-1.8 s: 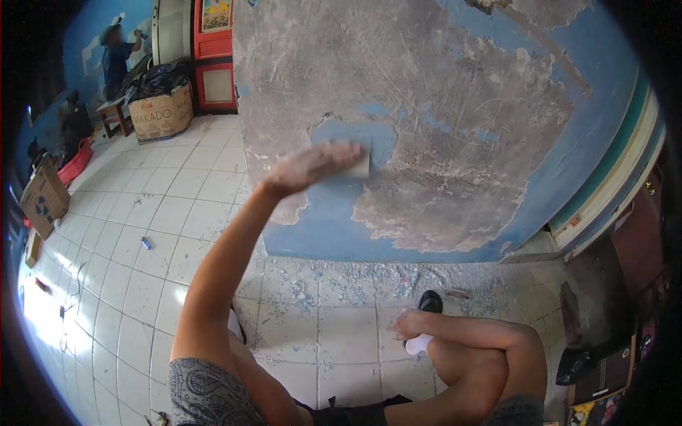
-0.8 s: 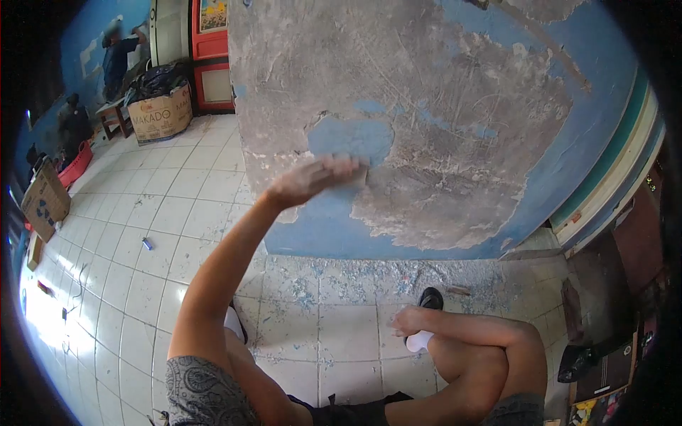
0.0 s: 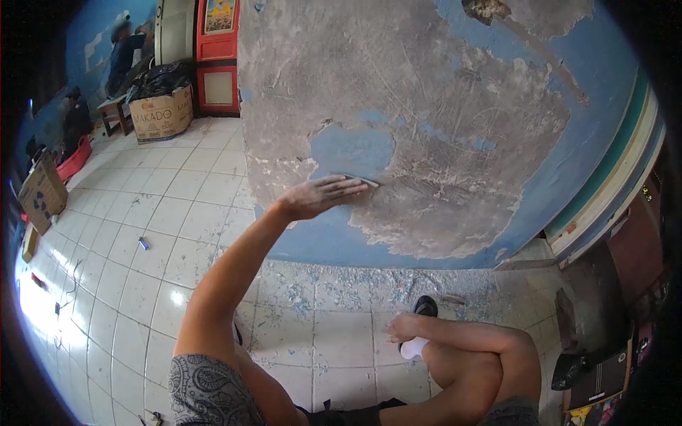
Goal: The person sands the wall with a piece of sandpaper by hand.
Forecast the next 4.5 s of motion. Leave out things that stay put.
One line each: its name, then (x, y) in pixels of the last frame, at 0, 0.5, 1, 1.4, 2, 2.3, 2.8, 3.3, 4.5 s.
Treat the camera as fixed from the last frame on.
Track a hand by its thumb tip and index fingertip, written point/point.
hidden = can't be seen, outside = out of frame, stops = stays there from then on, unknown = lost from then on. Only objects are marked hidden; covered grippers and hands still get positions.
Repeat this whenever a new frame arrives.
piece of sandpaper: (361, 183) (364, 160) (360, 155) (360, 165) (360, 143) (357, 179) (357, 136) (364, 176) (361, 176)
left hand: (338, 204)/(361, 191) (334, 169)/(361, 153) (329, 171)/(352, 149) (330, 176)/(354, 159) (326, 158)/(352, 137) (326, 181)/(354, 168) (326, 151)/(352, 129) (334, 183)/(360, 167) (336, 199)/(362, 175)

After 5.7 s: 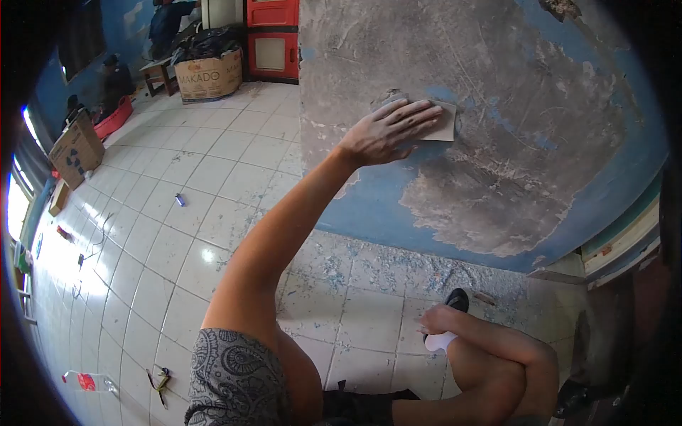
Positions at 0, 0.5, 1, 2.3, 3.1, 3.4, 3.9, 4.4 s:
piece of sandpaper: (438, 121) (425, 151) (413, 173) (414, 242) (425, 169) (426, 123) (430, 126) (423, 122)
left hand: (412, 154)/(439, 120) (404, 186)/(424, 147) (388, 197)/(413, 163) (406, 228)/(405, 237) (315, 240)/(297, 222) (292, 221)/(271, 212) (290, 211)/(267, 207) (266, 186)/(249, 179)
right hand: (417, 332)/(420, 322) (417, 331)/(417, 320) (418, 329)/(418, 317) (437, 222)/(417, 226) (437, 194)/(412, 170) (407, 156)/(408, 120) (411, 155)/(407, 122) (408, 155)/(401, 120)

